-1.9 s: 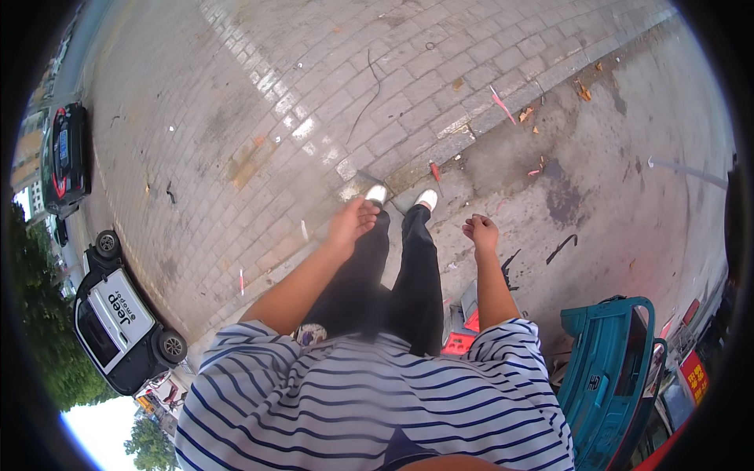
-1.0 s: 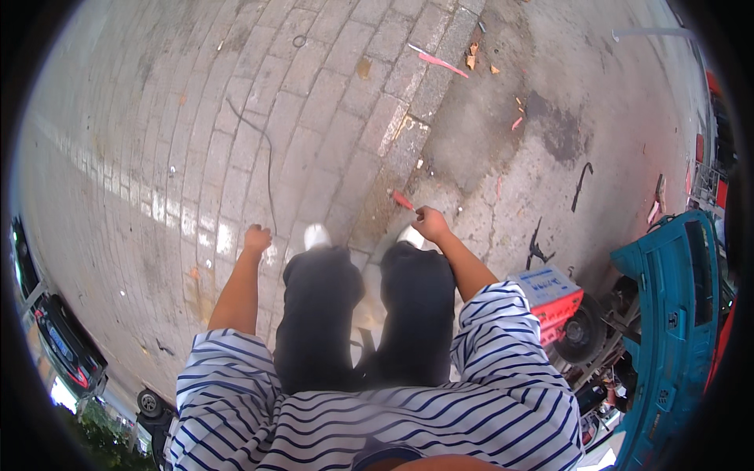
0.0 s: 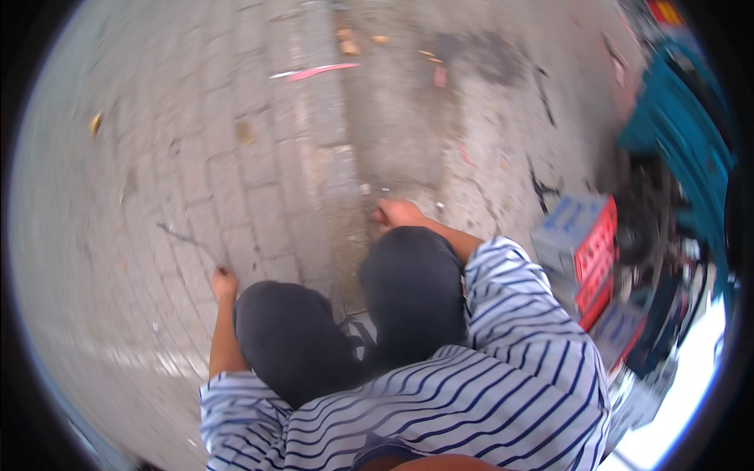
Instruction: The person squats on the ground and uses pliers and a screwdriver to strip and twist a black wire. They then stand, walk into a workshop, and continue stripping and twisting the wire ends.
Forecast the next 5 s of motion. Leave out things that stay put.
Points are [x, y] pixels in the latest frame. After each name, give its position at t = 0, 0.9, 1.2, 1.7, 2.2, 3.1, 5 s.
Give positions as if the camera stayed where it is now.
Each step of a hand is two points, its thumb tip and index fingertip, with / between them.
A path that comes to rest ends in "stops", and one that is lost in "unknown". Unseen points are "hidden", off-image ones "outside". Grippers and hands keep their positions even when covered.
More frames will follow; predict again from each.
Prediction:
long black wire: [219, 266] [495, 355] [560, 401] [571, 435] [560, 415] [527, 362] [481, 328]
red-handled screwdriver: [378, 215] [560, 355] [543, 413] [549, 435] [543, 415] [524, 363] [526, 326]
left hand: [227, 270]/[225, 269] [432, 354]/[412, 353] [529, 398]/[532, 384] [556, 429]/[561, 416] [549, 413]/[549, 405] [525, 361]/[525, 357] [543, 329]/[540, 325]
right hand: [385, 224]/[385, 215] [545, 383]/[542, 376] [534, 425]/[536, 411] [549, 441]/[552, 436] [544, 422]/[544, 420] [524, 370]/[525, 368] [524, 327]/[524, 326]

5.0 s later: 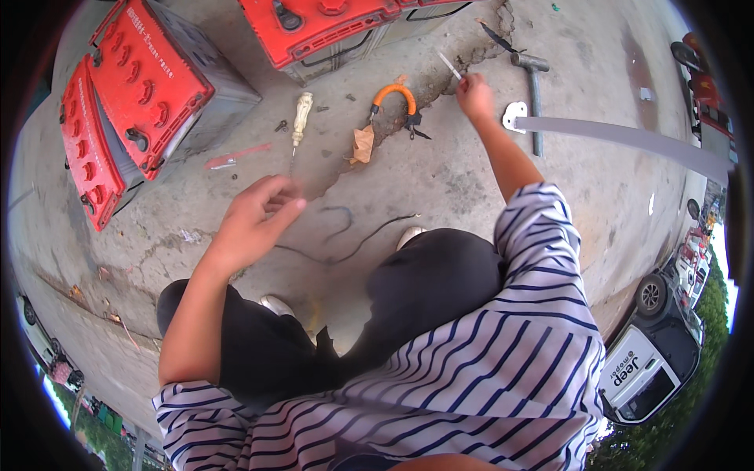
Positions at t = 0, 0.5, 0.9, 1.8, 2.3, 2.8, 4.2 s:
red-handled screwdriver: [459, 78] [465, 58] [447, 84] [397, 130] stops
left hand: [300, 202]/[299, 191] [298, 190]/[294, 183] [289, 176]/[286, 168] [177, 203]/[182, 186] [152, 161]/[164, 153] [178, 150]/[186, 150] [367, 189]/[377, 172]
right hand: [458, 86]/[458, 83] [464, 60]/[466, 59] [441, 88]/[444, 85] [375, 97]/[371, 89] [316, 119]/[312, 115] [302, 125]/[299, 120] [391, 200]/[395, 178]

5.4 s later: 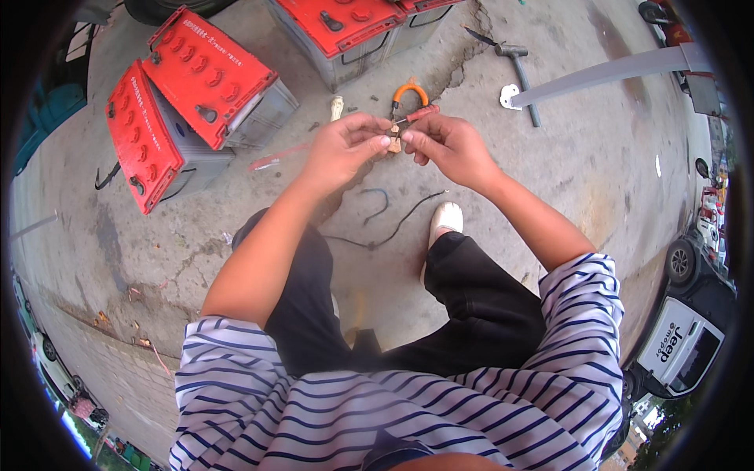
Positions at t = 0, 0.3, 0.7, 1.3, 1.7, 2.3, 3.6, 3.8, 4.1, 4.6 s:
bunch of small dark metal bolts and nuts: [395, 132] [397, 134] [388, 138] [376, 143] [378, 142] hidden [190, 201] [201, 195] [226, 190] [233, 173]
left hand: [390, 139]/[390, 127] [388, 139]/[390, 128] [381, 138]/[383, 131] [371, 140]/[372, 142] [370, 147]/[372, 137] [325, 133]/[327, 121] [182, 176]/[197, 169] [197, 174]/[204, 161] [225, 167]/[235, 158] [233, 148]/[242, 145]
right hand: [408, 144]/[408, 132] [407, 137]/[407, 130] [399, 141]/[400, 140] [388, 144]/[390, 148] [390, 142]/[389, 148] [391, 123]/[389, 132] [289, 167]/[280, 163] [286, 177]/[265, 178] [299, 175]/[292, 170] [293, 166]/[292, 159]

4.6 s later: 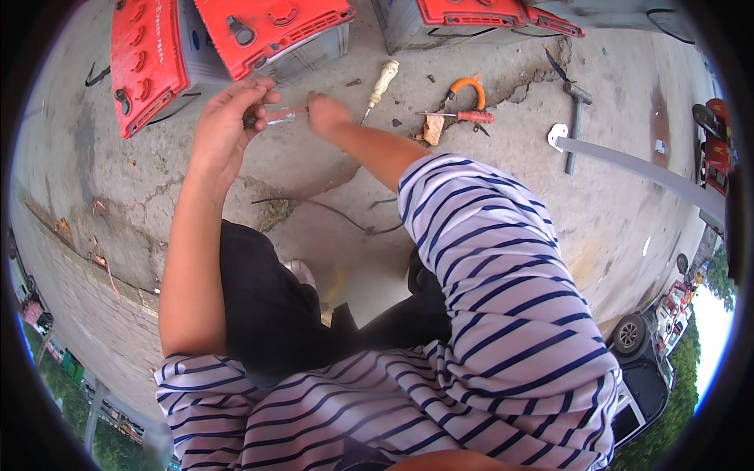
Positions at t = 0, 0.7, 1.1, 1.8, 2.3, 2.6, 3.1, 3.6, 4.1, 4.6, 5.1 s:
bunch of small dark metal bolts and nuts: [250, 118] [248, 96] hidden hidden [352, 60] [330, 37] [332, 38] [312, 65] [325, 70] [344, 75] [348, 79]
left hand: [261, 86]/[272, 84] [250, 63]/[261, 60] [281, 76]/[288, 80] [328, 79]/[333, 79] [351, 67]/[360, 65] [306, 54]/[315, 45] [308, 63]/[317, 44] [299, 76]/[308, 54] [315, 77]/[323, 58] [333, 81]/[340, 64] [336, 86]/[344, 68]
right hand: [312, 115]/[312, 106] [299, 130]/[295, 121] [311, 134]/[306, 130] [359, 93]/[354, 89] [364, 66]/[357, 56] [356, 33]/[346, 17] [360, 43]/[349, 24] [336, 68]/[333, 48] [349, 75]/[357, 60] [357, 79]/[367, 73] [361, 75]/[370, 94]

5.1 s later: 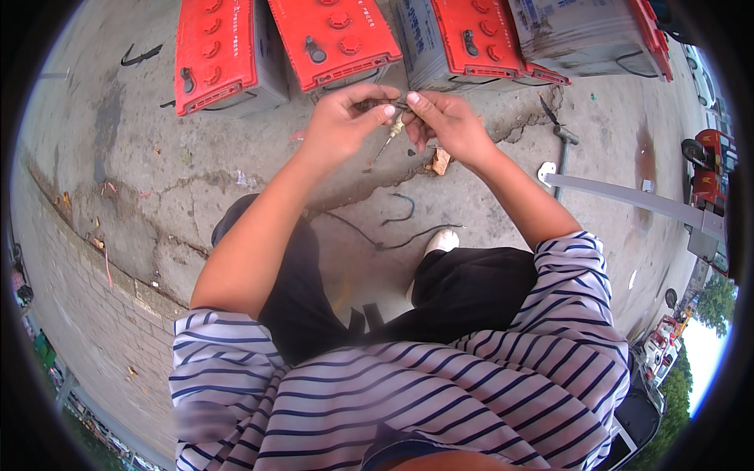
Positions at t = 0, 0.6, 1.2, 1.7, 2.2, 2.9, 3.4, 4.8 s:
bunch of small dark metal bolts and nuts: [397, 105] [393, 105] [376, 104] [311, 106] [311, 125] [336, 141] [368, 147] [341, 134]
left hand: [391, 107]/[394, 96] [388, 113]/[392, 99] [379, 115]/[382, 92] [299, 96]/[321, 87] [316, 91]/[332, 97] [346, 120]/[354, 126] [375, 117]/[381, 132] [340, 98]/[351, 120]
right hand: [407, 103]/[409, 119] [405, 103]/[404, 121] [407, 95]/[391, 118] [392, 112]/[395, 109] [376, 128]/[373, 122] [375, 175]/[380, 164] [396, 151]/[402, 141] [392, 132]/[386, 127]

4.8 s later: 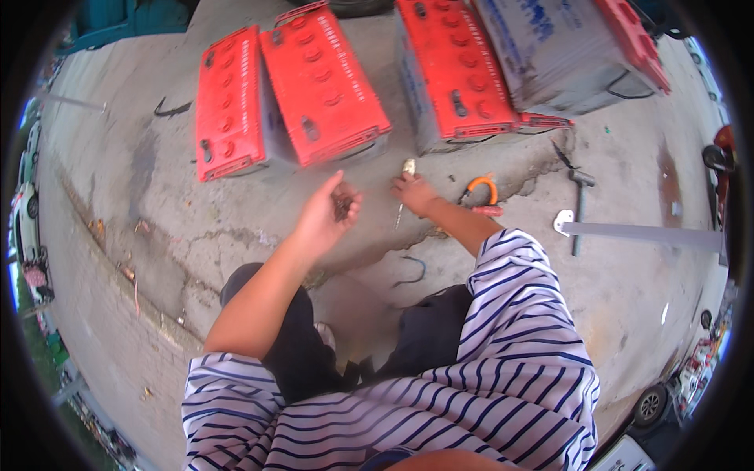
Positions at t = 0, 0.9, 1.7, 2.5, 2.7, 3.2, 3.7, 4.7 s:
cream-handled screwdriver: [406, 183] [495, 184] [510, 209] [493, 198] [496, 199] [491, 210] [482, 197] [499, 216]
bunch of small dark metal bolts and nuts: [342, 205] [330, 207] [351, 216] [353, 221] [357, 219] [363, 224] [360, 227] [372, 226]
left hand: [340, 172]/[350, 191] [331, 172]/[342, 188] [355, 182]/[365, 197] [356, 186]/[365, 201] [360, 187]/[368, 201] [370, 191]/[375, 205] [366, 194]/[374, 208] [379, 192]/[386, 208]
right hand: [404, 195]/[398, 190] [489, 193]/[499, 184] [503, 215]/[509, 211] [483, 202]/[492, 195] [484, 194]/[483, 190] [480, 202]/[478, 197] [473, 201]/[479, 194] [494, 222]/[496, 210]

